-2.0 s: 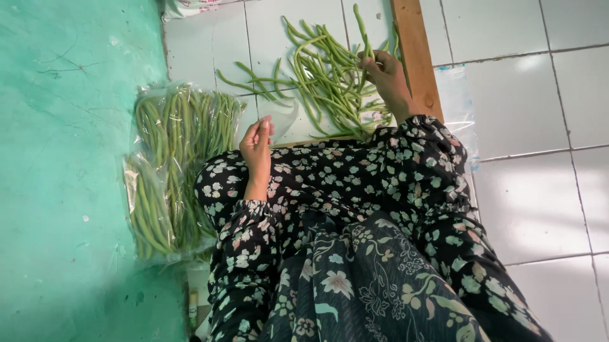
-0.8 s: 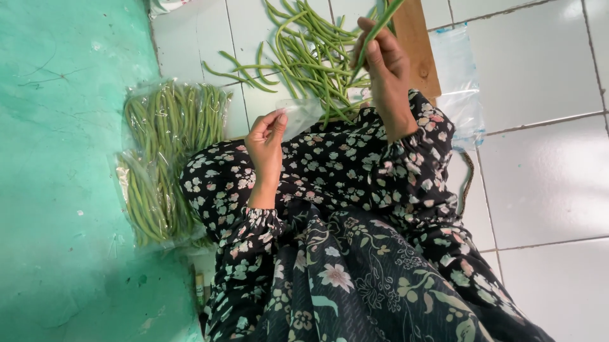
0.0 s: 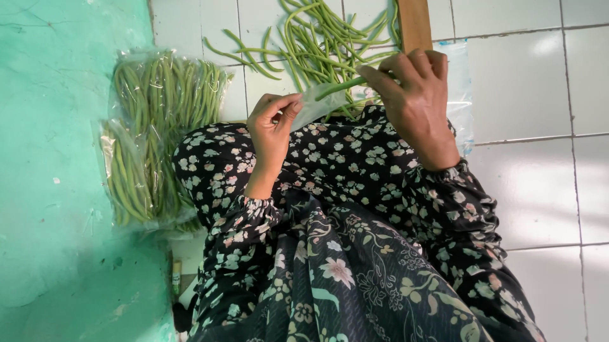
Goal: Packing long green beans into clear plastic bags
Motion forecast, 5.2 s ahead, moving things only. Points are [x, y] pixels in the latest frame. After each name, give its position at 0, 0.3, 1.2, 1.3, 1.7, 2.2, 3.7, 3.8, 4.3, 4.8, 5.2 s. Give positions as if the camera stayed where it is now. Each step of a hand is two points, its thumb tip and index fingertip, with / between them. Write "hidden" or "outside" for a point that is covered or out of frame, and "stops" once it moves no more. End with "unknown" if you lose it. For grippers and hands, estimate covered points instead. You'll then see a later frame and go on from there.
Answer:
clear plastic bag: [317, 105] [306, 103] [267, 76] [265, 76] [275, 83] [299, 98] [266, 100] [267, 99] [280, 96] [295, 105] [302, 104]
long green bean: [357, 82] [317, 99] [271, 86] [270, 86] [275, 96] hidden hidden hidden hidden hidden hidden
long green bean: hidden hidden hidden [346, 80] [371, 41] [358, 54] hidden hidden hidden hidden hidden
small bunch of green beans: hidden hidden hidden hidden hidden hidden [335, 75] [341, 52] [405, 39] [404, 48] [426, 54]
left hand: [299, 106]/[296, 97] [295, 94]/[293, 85] [248, 75]/[248, 70] [246, 77]/[245, 71] [259, 86]/[256, 80] [286, 95]/[283, 90] [251, 102]/[249, 97] [251, 103]/[250, 98] [266, 99]/[265, 94] [280, 104]/[278, 98] [284, 104]/[280, 97]
right hand: [370, 75]/[363, 66] [334, 87]/[322, 81] [344, 93]/[343, 95] [341, 86]/[341, 84] [397, 23]/[390, 20] [363, 39]/[357, 36] [327, 84]/[327, 85] [332, 70]/[330, 72] [399, 39]/[394, 32] [382, 55]/[379, 48] [398, 62]/[395, 55]

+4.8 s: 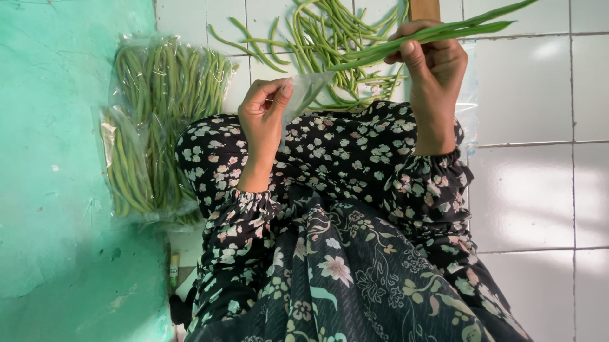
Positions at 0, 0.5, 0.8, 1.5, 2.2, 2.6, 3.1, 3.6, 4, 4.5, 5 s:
clear plastic bag: [304, 93] [313, 92] [316, 97] [320, 95] [283, 85] [286, 95] [305, 104] [315, 101] [319, 109] [323, 117] [337, 128]
small bunch of green beans: [426, 36] [453, 42] [413, 52] [324, 92] [290, 83] [289, 92] hidden hidden hidden hidden hidden
long green bean: hidden hidden hidden [294, 138] [276, 174] [322, 131] [433, 69] [438, 74] [389, 80] hidden hidden
left hand: [289, 91]/[287, 85] [294, 91]/[290, 84] [299, 94]/[294, 87] [301, 96]/[300, 91] [264, 87]/[262, 80] [272, 96]/[271, 89] [290, 103]/[290, 102] [299, 106]/[298, 104] [305, 111]/[303, 107] [296, 104]/[302, 104] [331, 148]/[336, 161]
right hand: [403, 42]/[399, 35] [422, 50]/[419, 43] [378, 61]/[375, 58] [359, 77]/[366, 39] [288, 171]/[283, 166] [321, 146]/[315, 136] [442, 65]/[438, 59] [446, 72]/[443, 65] [385, 79]/[385, 76] [325, 136]/[329, 92] [343, 105]/[323, 96]

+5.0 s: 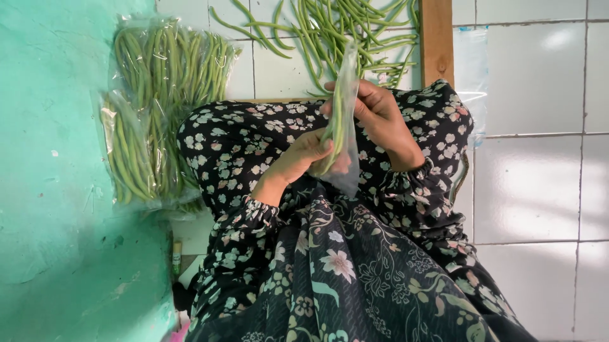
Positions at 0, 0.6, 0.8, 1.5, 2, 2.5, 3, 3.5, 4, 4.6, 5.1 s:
clear plastic bag: [341, 122] [316, 99] [317, 97] [332, 101] [317, 82] [299, 71] [301, 72] [304, 71] [303, 69] [271, 81] [297, 71]
long green bean: hidden hidden hidden hidden hidden hidden hidden hidden hidden [361, 55] [375, 1]
left hand: [334, 142]/[339, 155] [326, 124]/[321, 120] [313, 121]/[321, 119] [327, 137]/[329, 114] [312, 104]/[312, 91] [297, 98]/[298, 89] [297, 95]/[298, 87] [297, 98]/[297, 85] [297, 100]/[295, 83] [290, 97]/[281, 75] [300, 96]/[297, 81]
right hand: [348, 98]/[328, 88] [356, 90]/[346, 93] [329, 118]/[336, 97] [338, 84]/[352, 44] [327, 65]/[334, 71] [308, 56]/[308, 28] [307, 64]/[312, 54] [308, 62]/[316, 60] [351, 9]/[351, 4] [364, 59]/[359, 48] outside

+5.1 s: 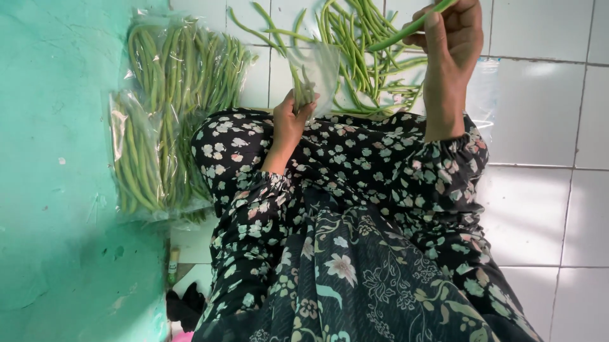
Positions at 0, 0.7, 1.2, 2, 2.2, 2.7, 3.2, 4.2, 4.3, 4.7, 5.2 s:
clear plastic bag: [314, 78] [329, 87] [329, 90] [324, 92] [324, 91] [326, 82] [322, 87] [318, 73] [304, 76] [297, 78] [298, 75]
long green bean: [417, 24] [384, 46] hidden hidden hidden hidden hidden hidden hidden hidden hidden
long green bean: hidden hidden hidden hidden hidden hidden hidden hidden hidden [372, 65] [394, 38]
left hand: [315, 103]/[313, 88] [317, 109]/[318, 97] [319, 110]/[318, 97] [320, 111]/[320, 102] [318, 110]/[319, 100] [319, 109]/[320, 100] [319, 109]/[319, 101] [321, 107]/[320, 103] [313, 108]/[313, 103] [311, 108]/[312, 102] [308, 103]/[307, 94]
right hand: [431, 12]/[434, 9] [377, 56]/[385, 48] [357, 74]/[359, 66] [338, 81]/[339, 72] [340, 74]/[346, 73] [348, 70]/[346, 55] [335, 78]/[343, 74] [355, 38]/[359, 37] [389, 16]/[384, 10] [361, 81]/[369, 76] [405, 42]/[403, 41]

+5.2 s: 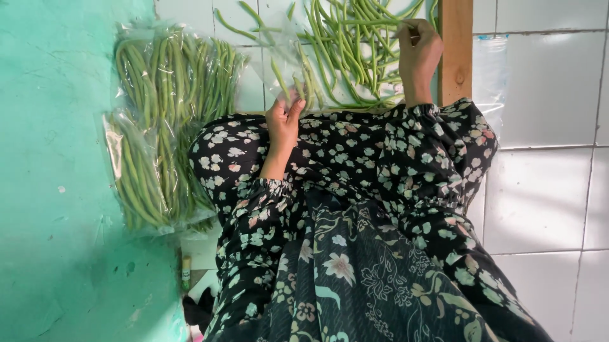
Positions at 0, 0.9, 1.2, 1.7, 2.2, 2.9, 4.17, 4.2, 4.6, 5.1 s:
clear plastic bag: [290, 71] [311, 78] [317, 79] [319, 91] [332, 104] [346, 85] [387, 82] [385, 83] [381, 84] [367, 93]
long green bean: [390, 22] [416, 23] [387, 35] [322, 90] hidden hidden hidden hidden hidden hidden
left hand: [304, 100]/[302, 90] [309, 107]/[311, 96] [309, 109]/[314, 98] [311, 111]/[311, 98] [321, 121]/[317, 97] [333, 110]/[327, 75] [368, 156]/[358, 104] [367, 155]/[359, 105] [368, 147]/[365, 119] [362, 143]/[367, 130]
right hand: [402, 26]/[400, 25] [549, 3]/outside [458, 12]/[451, 2] [332, 62]/[331, 55] [340, 52]/[345, 54] [371, 117]/[368, 98] [398, 115]/[394, 108] [398, 115]/[393, 108] [402, 119]/[390, 109] [394, 120]/[376, 116]

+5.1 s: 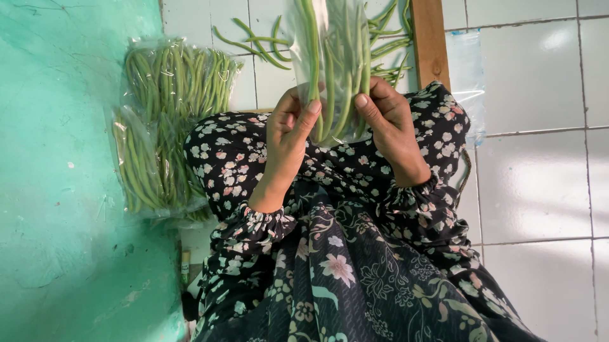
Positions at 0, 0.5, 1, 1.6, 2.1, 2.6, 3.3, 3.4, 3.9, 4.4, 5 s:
clear plastic bag: [331, 68] [325, 76] [307, 100] [300, 92] [304, 91] [322, 81] [297, 77] [287, 76] [271, 73] [274, 75] [289, 77]
long green bean: hidden hidden hidden hidden hidden hidden hidden hidden hidden [365, 53] [368, 25]
left hand: [323, 105]/[330, 97] [321, 109]/[317, 106] [311, 99]/[293, 61] [322, 90]/[302, 49] [312, 79]/[304, 43] [335, 117]/[328, 90] [309, 99]/[306, 82] [295, 93]/[293, 81] [283, 90]/[280, 78] [285, 92]/[283, 83] [293, 100]/[291, 83]
right hand: [363, 96]/[349, 94] [348, 100]/[339, 101] [335, 120]/[338, 136] [325, 144]/[318, 146] [330, 138]/[324, 152] [334, 129]/[329, 126] [329, 128]/[329, 128] [332, 124]/[330, 118] [365, 45]/[365, 38] [360, 80]/[358, 60] [354, 31]/[352, 28]

